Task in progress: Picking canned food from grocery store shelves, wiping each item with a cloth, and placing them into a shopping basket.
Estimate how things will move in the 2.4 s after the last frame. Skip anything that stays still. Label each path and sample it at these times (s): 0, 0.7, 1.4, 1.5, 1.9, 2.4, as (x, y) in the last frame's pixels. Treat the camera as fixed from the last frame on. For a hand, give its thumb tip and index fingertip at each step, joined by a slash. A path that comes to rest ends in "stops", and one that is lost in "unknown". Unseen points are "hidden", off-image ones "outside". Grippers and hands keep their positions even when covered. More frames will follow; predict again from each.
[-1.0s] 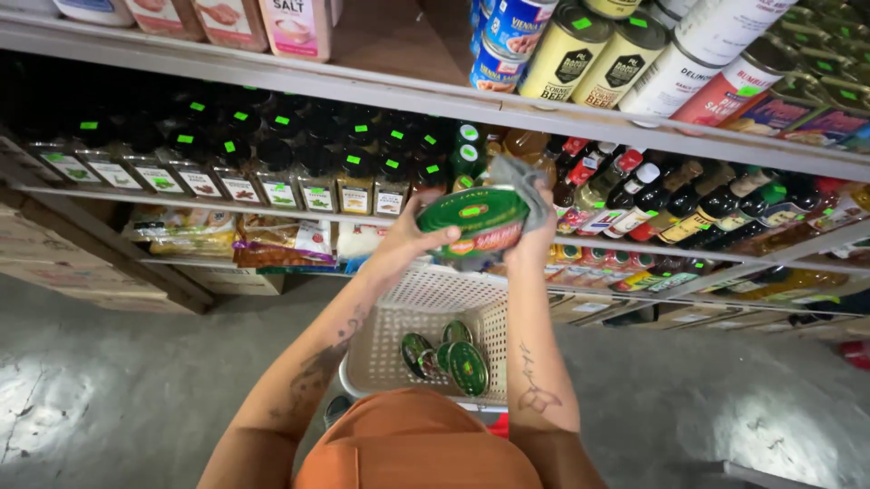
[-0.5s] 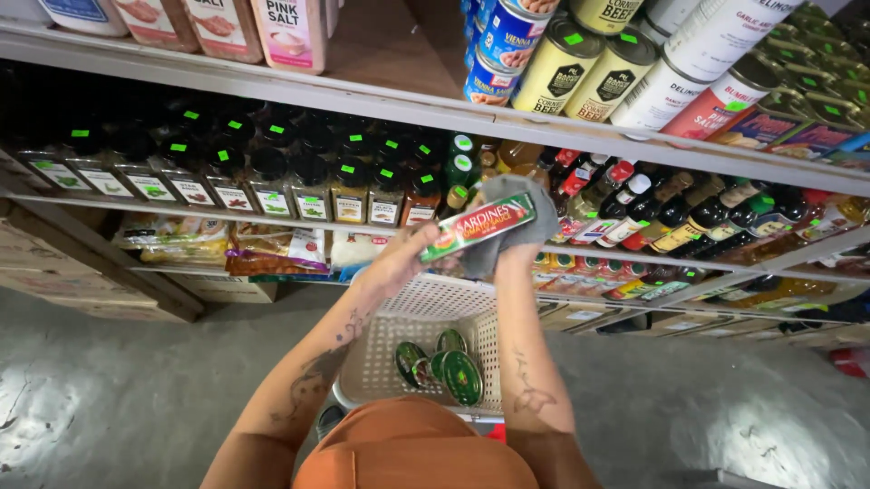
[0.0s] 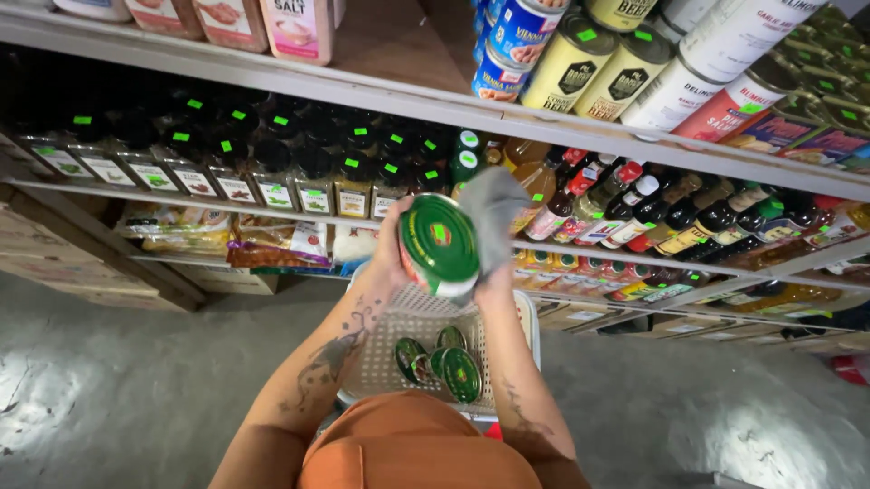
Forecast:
green oval sardine can: (439, 246) (428, 227) (439, 185) (445, 195) (439, 206) (438, 175)
gray cloth: (495, 211) (545, 212) (454, 247) (473, 243) (529, 207) (450, 272)
left hand: (406, 198)/(438, 205) (396, 216)/(419, 217) (416, 202)/(401, 175) (407, 191)/(400, 175) (399, 189)/(423, 195) (384, 187)/(382, 128)
right hand: (489, 219)/(485, 211) (570, 200)/(555, 186) (457, 234)/(460, 224) (483, 225)/(482, 219) (515, 216)/(534, 188) (464, 232)/(498, 170)

